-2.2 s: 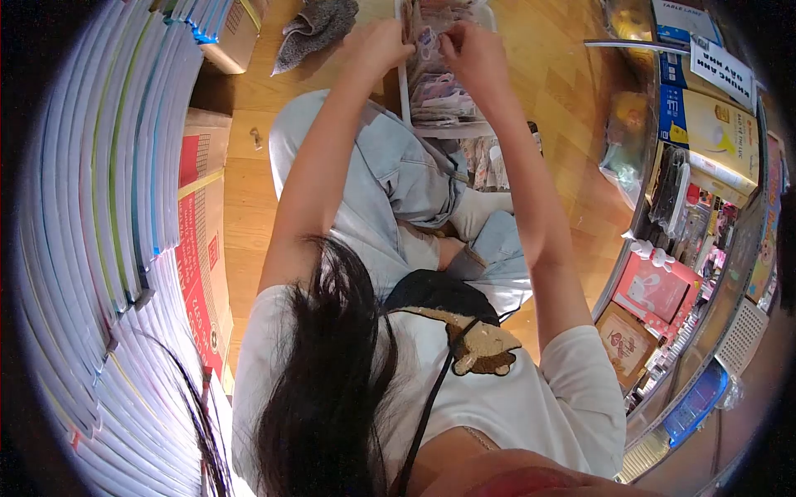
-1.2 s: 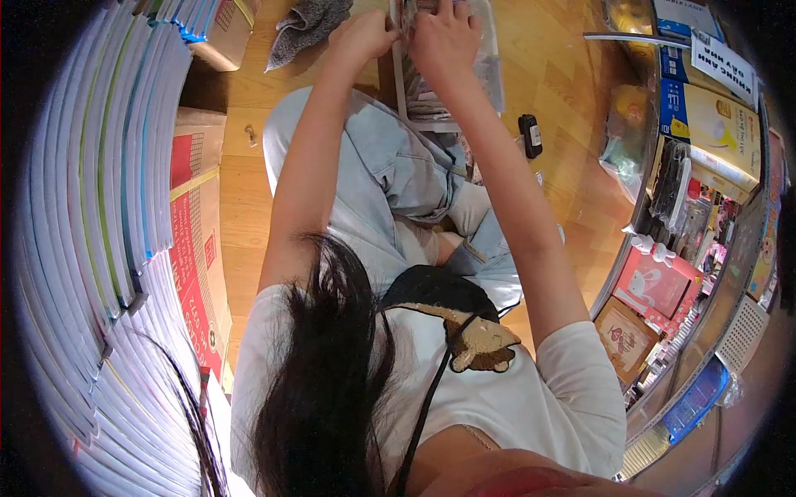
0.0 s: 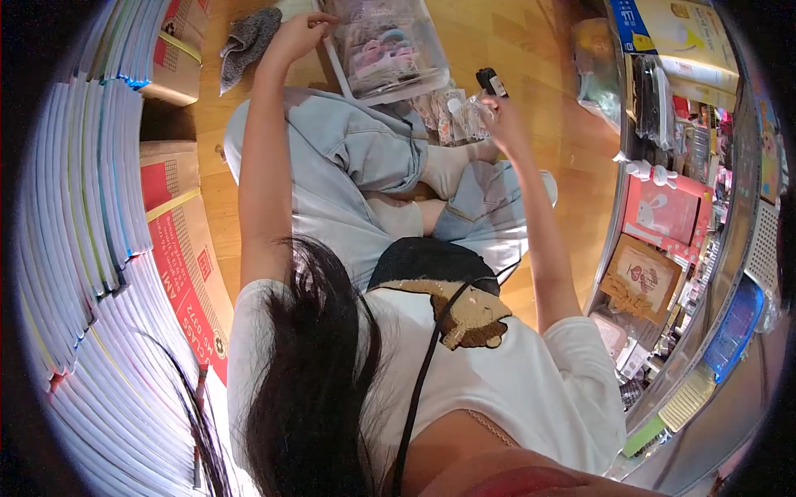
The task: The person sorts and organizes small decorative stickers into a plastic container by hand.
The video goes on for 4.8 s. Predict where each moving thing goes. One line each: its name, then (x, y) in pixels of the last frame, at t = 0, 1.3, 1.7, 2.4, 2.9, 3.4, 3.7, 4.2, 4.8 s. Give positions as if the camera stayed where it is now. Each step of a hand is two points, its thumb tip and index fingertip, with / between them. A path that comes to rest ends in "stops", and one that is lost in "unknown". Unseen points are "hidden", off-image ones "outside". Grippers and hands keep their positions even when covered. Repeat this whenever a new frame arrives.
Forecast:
pale pink sticker packet: (474, 118) (344, 15) (344, 25) hidden hidden hidden hidden hidden hidden
white and orange sticker packet: hidden hidden hidden hidden hidden hidden (472, 116) (455, 104) (399, 47)
left hand: (325, 26)/(335, 21) (332, 25)/(333, 26) (321, 26)/(332, 14) (317, 17)/(325, 8) (318, 19)/(330, 9) (326, 34)/(318, 32) (334, 40)/(320, 37) (341, 39)/(323, 37) (332, 46)/(314, 44)
right hand: (479, 110)/(482, 103) (345, 24)/(359, 23) (341, 28)/(357, 17) (345, 27)/(351, 6) (341, 43)/(347, 43) (342, 46)/(339, 39) (480, 104)/(483, 98) (450, 114)/(459, 103) (412, 48)/(420, 51)

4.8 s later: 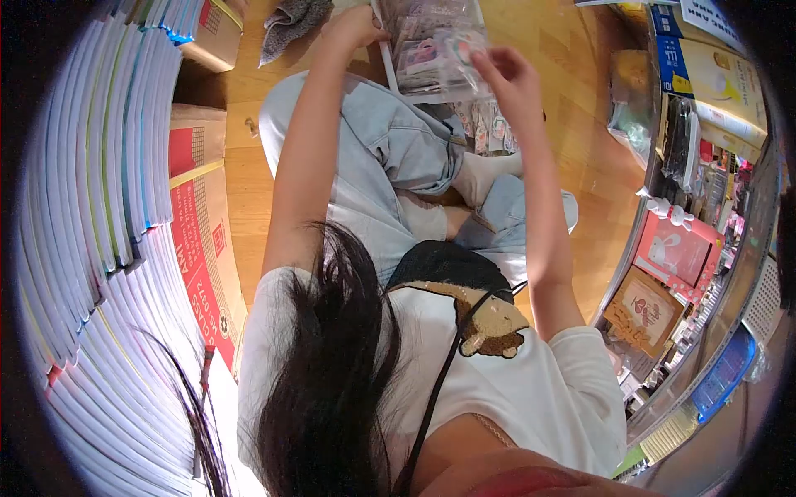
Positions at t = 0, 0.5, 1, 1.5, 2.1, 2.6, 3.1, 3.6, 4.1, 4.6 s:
white and orange sticker packet: (461, 52) (398, 25) hidden hidden hidden hidden hidden hidden hidden hidden
green and orange sticker packet: hidden hidden hidden hidden (514, 134) (499, 130) (480, 85) (417, 37) (407, 40) (396, 41)
left hand: (381, 35)/(363, 30) (378, 38)/(363, 35) (388, 31)/(380, 28) (380, 30)/(371, 30) (379, 29)/(364, 22) (389, 29)/(369, 23) outside/(402, 3) (421, 33)/(399, 31) (386, 30)/(377, 22) (382, 28)/(371, 17)
right hand: (474, 56)/(478, 59) (400, 25)/(409, 27) (404, 33)/(408, 35) (398, 38)/(399, 37) (522, 129)/(524, 122) (490, 138)/(500, 129) (512, 97)/(501, 84) (440, 35)/(433, 24) (408, 37)/(428, 37) (396, 45)/(417, 43)

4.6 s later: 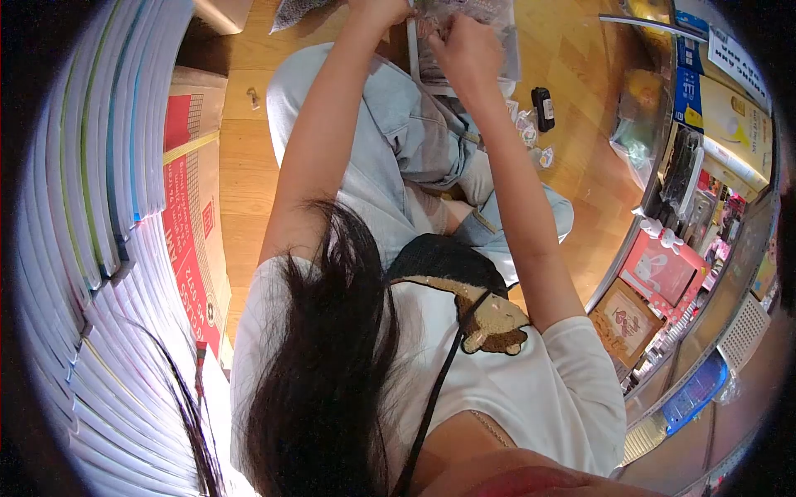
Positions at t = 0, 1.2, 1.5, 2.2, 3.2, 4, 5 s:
white packet with dark butterfly sticker: hidden (504, 121) (504, 121) (538, 113) (451, 42) (440, 34) (429, 35)
left hand: (414, 10)/outside (403, 26)/(396, 12) (413, 21)/(400, 1) (419, 21)/(400, 9) (431, 26)/(408, 12) (422, 22)/(410, 15) (429, 16)/(402, 10)
right hand: (429, 31)/(450, 33) (431, 44)/(437, 39) (470, 72)/(482, 58) (538, 142)/(536, 138) (470, 37)/(477, 33) (430, 45)/(449, 35) (425, 44)/(438, 41)

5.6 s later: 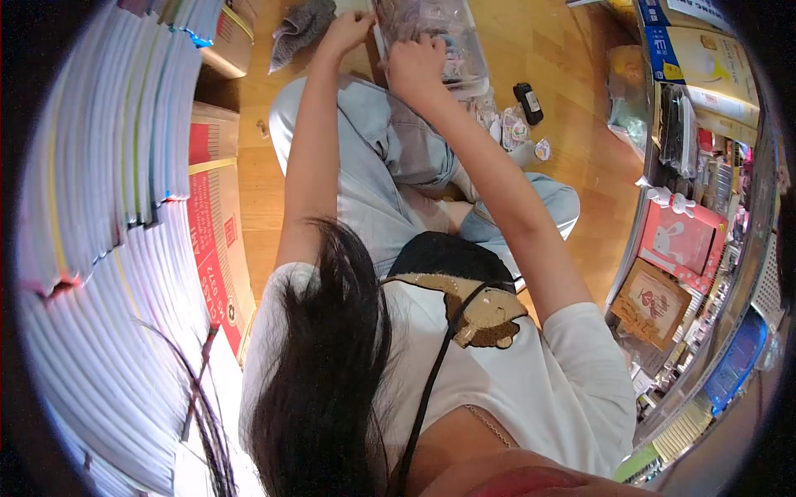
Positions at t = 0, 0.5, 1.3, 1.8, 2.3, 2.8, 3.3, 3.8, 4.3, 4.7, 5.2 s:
red and green sticker packet: hidden hidden hidden (504, 134) (477, 86) (457, 83) (456, 89) hidden hidden hidden hidden
pastel sticker packet: hidden hidden hidden hidden hidden hidden hidden hidden (497, 136) (516, 115) (459, 79)
left hand: (375, 14)/(366, 24) (490, 116)/(487, 108) (508, 144)/(508, 133) (478, 130)/(478, 117) (442, 102)/(452, 87) (438, 97)/(448, 83) (441, 97)/(448, 84) (460, 99)/(457, 90) (457, 90)/(445, 84) (455, 87)/(444, 80) (449, 82)/(439, 75)
right hand: (386, 60)/(402, 56) (540, 141)/(536, 136) (553, 157)/(550, 150) (519, 137)/(514, 131) (502, 95)/(501, 86) (472, 88)/(467, 81) (468, 94)/(467, 87) (493, 133)/(501, 123) (489, 139)/(502, 130) (525, 125)/(528, 118) (479, 87)/(472, 82)

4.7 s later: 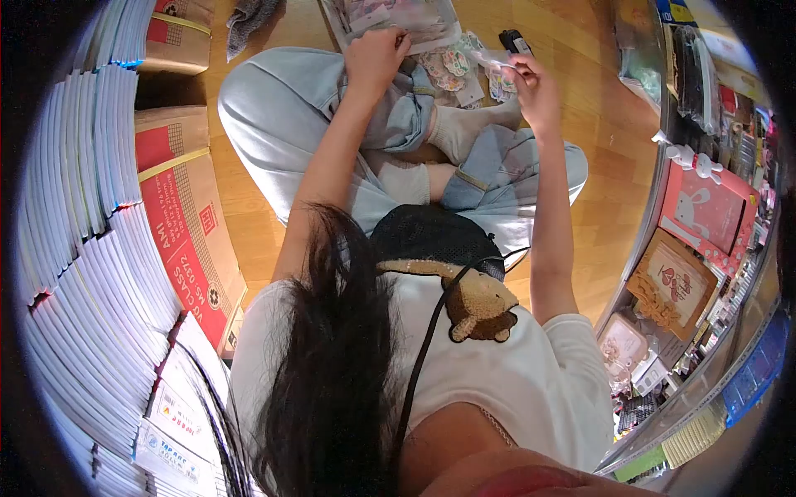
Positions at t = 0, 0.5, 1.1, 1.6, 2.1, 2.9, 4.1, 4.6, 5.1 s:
pastel sticker packet: (494, 60) (420, 29) (422, 33) hidden hidden hidden hidden hidden hidden
clear floral sticker packet: hidden hidden hidden (470, 53) (451, 51) (376, 44) hidden hidden hidden
pale green sticker packet: hidden hidden hidden hidden hidden hidden (460, 71) (463, 73) (410, 41)
left hand: (413, 38)/(402, 32) (406, 33)/(397, 28) (404, 34)/(397, 29) (409, 36)/(399, 32) (360, 19)/(351, 21) (353, 33)/(350, 24) (379, 39)/(361, 28) stops
right hand: (507, 70)/(509, 62) (446, 34)/(437, 30) (441, 37)/(442, 29) (462, 64)/(469, 49) (477, 60)/(477, 52) (403, 48)/(390, 40) (452, 75)/(467, 68) (466, 85)/(484, 76) (458, 49)/(450, 36)

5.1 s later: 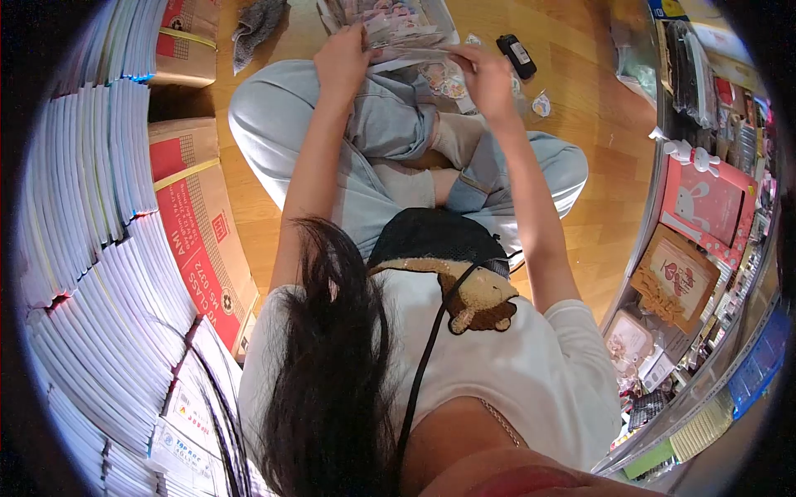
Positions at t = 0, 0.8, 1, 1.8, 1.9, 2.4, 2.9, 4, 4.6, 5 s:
small white patterned sticker packet: (474, 42) (474, 42) (474, 42) (479, 49) (476, 46) (477, 48) (496, 42) (401, 47) hidden hidden
left hand: (379, 51)/(360, 41) (373, 44)/(365, 39) (384, 50)/(366, 40) (389, 54)/(366, 36) (390, 53)/(367, 35) (392, 54)/(364, 39) (390, 52)/(364, 39) (385, 52)/(362, 37) (391, 54)/(362, 38) (400, 55)/(364, 33)
right hand: (457, 58)/(448, 46) (418, 53)/(423, 52) (415, 53)/(424, 50) (478, 46)/(485, 39) (474, 52)/(482, 42) (467, 57)/(489, 41) (497, 38)/(513, 32) (412, 52)/(412, 46) (411, 53)/(414, 49) (431, 57)/(431, 46)

